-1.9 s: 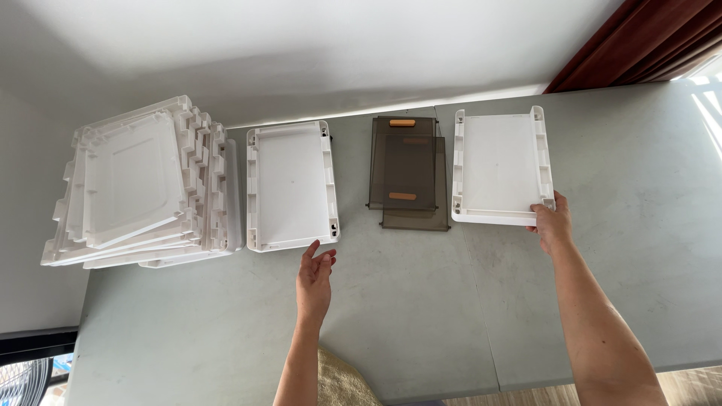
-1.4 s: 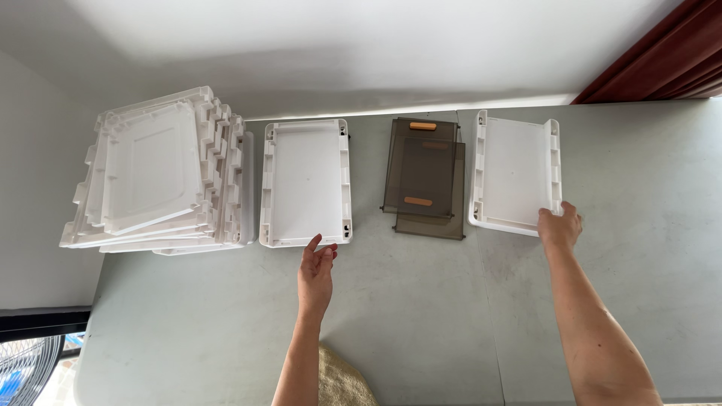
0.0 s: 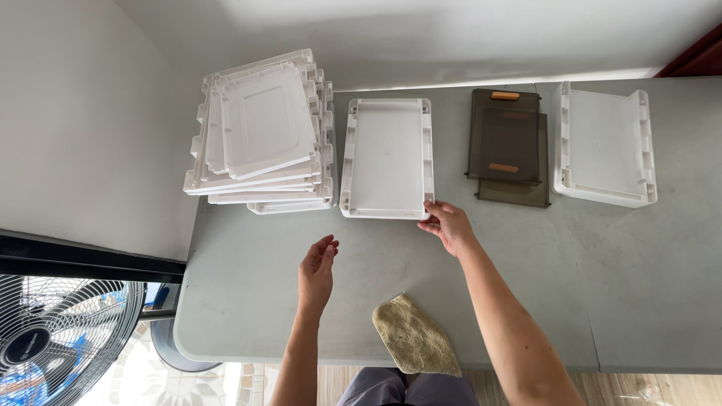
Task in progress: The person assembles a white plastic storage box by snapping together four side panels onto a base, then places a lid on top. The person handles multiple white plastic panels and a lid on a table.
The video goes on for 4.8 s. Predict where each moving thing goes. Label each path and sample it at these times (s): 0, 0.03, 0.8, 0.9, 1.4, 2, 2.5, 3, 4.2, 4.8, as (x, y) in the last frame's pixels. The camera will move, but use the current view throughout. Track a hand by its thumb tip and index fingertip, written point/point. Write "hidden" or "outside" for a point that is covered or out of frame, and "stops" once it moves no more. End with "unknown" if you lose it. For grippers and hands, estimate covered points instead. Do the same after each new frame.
white plastic base tray with wheels: (387, 158) (388, 162) (515, 197) (539, 206) (588, 271) (568, 304) (536, 311) (504, 288) (438, 259) (438, 259)
yellow-green cloth: (415, 337) (415, 337) (415, 337) (415, 337) (415, 337) (415, 337) (417, 329) (401, 324) (571, 331) (587, 331)
left hand: (329, 248)/(332, 237) (330, 247)/(333, 237) (524, 256)/(503, 249) (552, 268)/(524, 266) (609, 315)/(582, 308) (470, 322)/(465, 329) (431, 340)/(395, 333) (394, 319)/(388, 329) (592, 371)/(584, 349) (487, 322)/(486, 309)
right hand: (428, 200)/(424, 204) (430, 204)/(425, 207) (516, 269)/(510, 250) (536, 280)/(529, 258) (597, 336)/(588, 303) (602, 348)/(580, 333) (578, 358)/(560, 345) (550, 338)/(531, 325) (585, 314)/(574, 298) (612, 306)/(612, 294)

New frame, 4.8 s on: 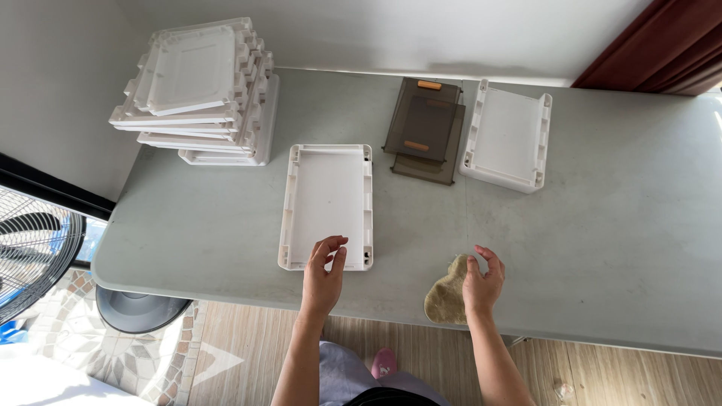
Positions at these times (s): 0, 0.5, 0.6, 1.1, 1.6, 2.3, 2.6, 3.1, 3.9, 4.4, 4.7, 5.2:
bunch of small white panels: (190, 69) (190, 69) (190, 69) (190, 69) (190, 69) (182, 76) (192, 78) (192, 74) (158, 112) (199, 219) (212, 236) (219, 242)
left hand: (342, 248)/(346, 240) (276, 211)/(282, 205) (257, 203)/(264, 197) (180, 181)/(190, 176) (138, 144)/(143, 139) (146, 110)/(146, 110) (168, 118)/(166, 124) (163, 106)/(165, 117) (123, 124)/(120, 118) (166, 234)/(177, 230) (191, 257)/(202, 260) (189, 244)/(169, 262)
right hand: (472, 259)/(475, 250) (416, 221)/(414, 211) (396, 213)/(393, 203) (304, 182)/(301, 172) (239, 135)/(241, 119) (212, 109)/(226, 89) (214, 106)/(237, 85) (228, 84)/(236, 91) (209, 149)/(211, 134) (248, 235)/(251, 216) (264, 240)/(269, 222) (279, 230)/(274, 222)

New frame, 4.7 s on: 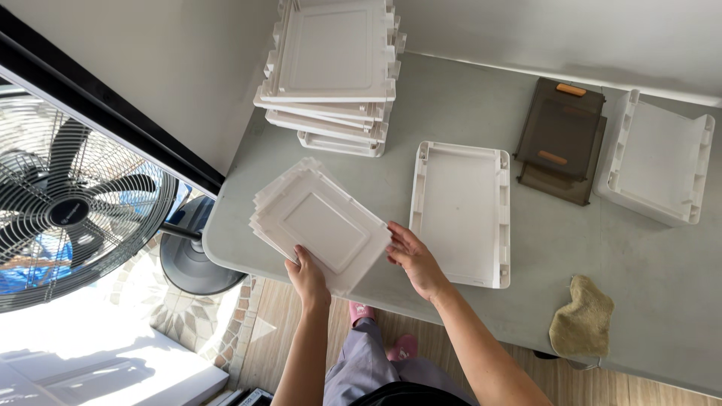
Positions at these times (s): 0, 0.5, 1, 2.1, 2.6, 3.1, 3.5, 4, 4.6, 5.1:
white plastic base tray with wheels: (460, 212) (460, 212) (460, 212) (460, 212) (460, 212) (460, 212) (460, 212) (460, 212) (485, 196) (485, 156)
large white side panel with tabs: (332, 47) (332, 47) (332, 47) (336, 19) (446, 66) (606, 146) (576, 173) (477, 136) (453, 106) (476, 74)
left hand: (297, 247)/(303, 249) (299, 233)/(273, 248) (291, 171)/(284, 168) (251, 120)/(253, 118) (283, 54)/(323, 65) (437, 165)/(437, 157) (434, 185)/(430, 170) (399, 195)/(385, 177) (393, 180)/(382, 173) (411, 153)/(402, 148)
right hand: (390, 246)/(388, 224) (408, 237)/(400, 226) (410, 139)/(405, 134) (434, 87)/(422, 87) (524, 83)/(508, 80) (590, 99)/(572, 97) (605, 121)/(586, 112) (511, 247)/(514, 231) (493, 239)/(501, 210) (493, 201)/(505, 172)

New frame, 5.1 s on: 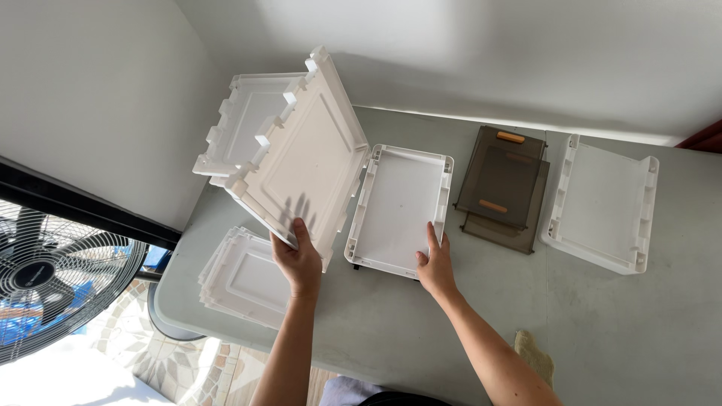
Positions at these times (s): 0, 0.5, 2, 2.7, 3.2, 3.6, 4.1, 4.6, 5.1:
large white side panel with tabs: (302, 161) (341, 144) (343, 155) (357, 152) (358, 153) (387, 156) (374, 154) (365, 150) (343, 195)
left hand: (297, 221)/(293, 215) (334, 196)/(328, 190) (344, 220)/(345, 225) (352, 222)/(353, 227) (353, 223)/(352, 229) (366, 237)/(359, 205) (370, 227)/(357, 209) (357, 214)/(349, 200) (285, 186)/(290, 188)
right hand: (420, 252)/(430, 222) (421, 249)/(433, 219) (422, 246)/(433, 217) (424, 246)/(434, 217) (424, 246)/(434, 218) (425, 245)/(434, 218) (430, 242)/(438, 222) (403, 246)/(403, 225) (448, 211)/(469, 184)

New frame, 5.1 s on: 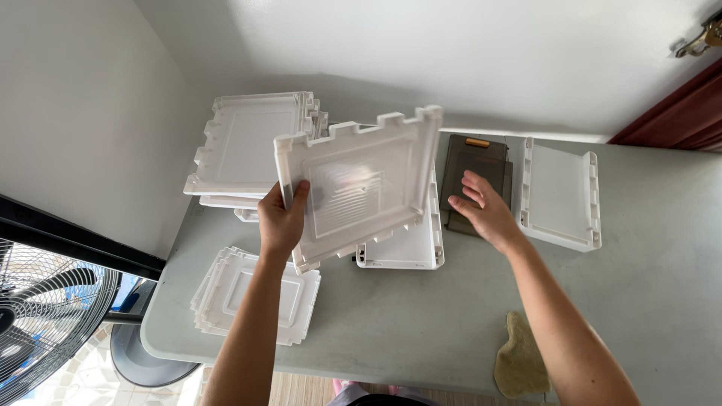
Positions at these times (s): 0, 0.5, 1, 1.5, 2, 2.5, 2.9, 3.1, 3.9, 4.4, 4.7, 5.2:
large white side panel with tabs: (359, 189) (398, 230) (437, 194) (470, 166) (460, 168) (465, 165) (457, 163) (454, 165) (438, 200) (440, 235) (414, 198) (380, 154)
left hand: (305, 184)/(306, 186) (333, 193)/(337, 195) (333, 177)/(325, 156) (341, 232)/(337, 214) (362, 265)/(359, 235) (362, 270)/(364, 238) (363, 271)/(366, 238) (363, 272)/(366, 238) (377, 173)/(362, 127) (377, 197)/(378, 191) (348, 186)/(354, 185) (319, 195)/(330, 191)
right hand: (453, 198)/(466, 174) (474, 252)/(463, 237) (479, 242)/(482, 227) (482, 226)/(485, 216) (470, 226)/(465, 234) (473, 228)/(466, 236) (465, 227)/(463, 228) (463, 228)/(463, 227) (497, 197)/(497, 188) (493, 203)/(493, 190) (524, 187)/(537, 168) (456, 248)/(455, 227)

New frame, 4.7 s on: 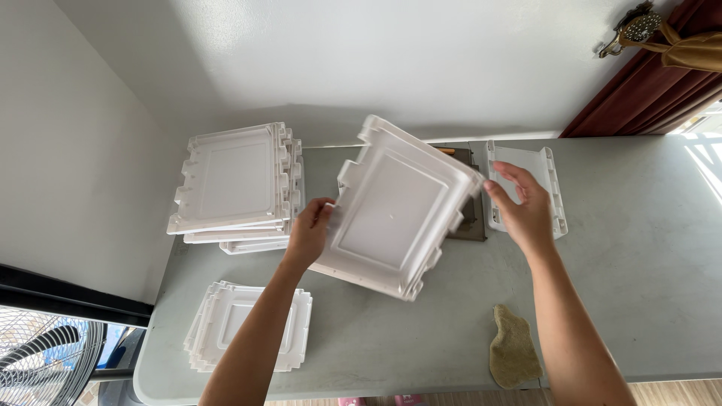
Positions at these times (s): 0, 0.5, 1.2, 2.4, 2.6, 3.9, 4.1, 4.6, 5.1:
large white side panel with tabs: (391, 211) (355, 175) (423, 182) (442, 180) (436, 177) stops
left hand: (329, 208)/(334, 206) (303, 220)/(313, 215) (360, 239)/(366, 233) (366, 285)/(355, 255) (367, 287)/(357, 255) (361, 286)/(348, 264) (364, 289)/(352, 269) (348, 301)/(336, 285) (282, 312)/(273, 296)
right hand: (484, 187)/(493, 169) (436, 251)/(433, 233) (439, 236)/(436, 229) (448, 236)/(442, 240) (443, 238)/(438, 245) (436, 296)/(431, 288) (430, 293)/(423, 291) (411, 286)/(403, 290) (331, 261)/(327, 260)

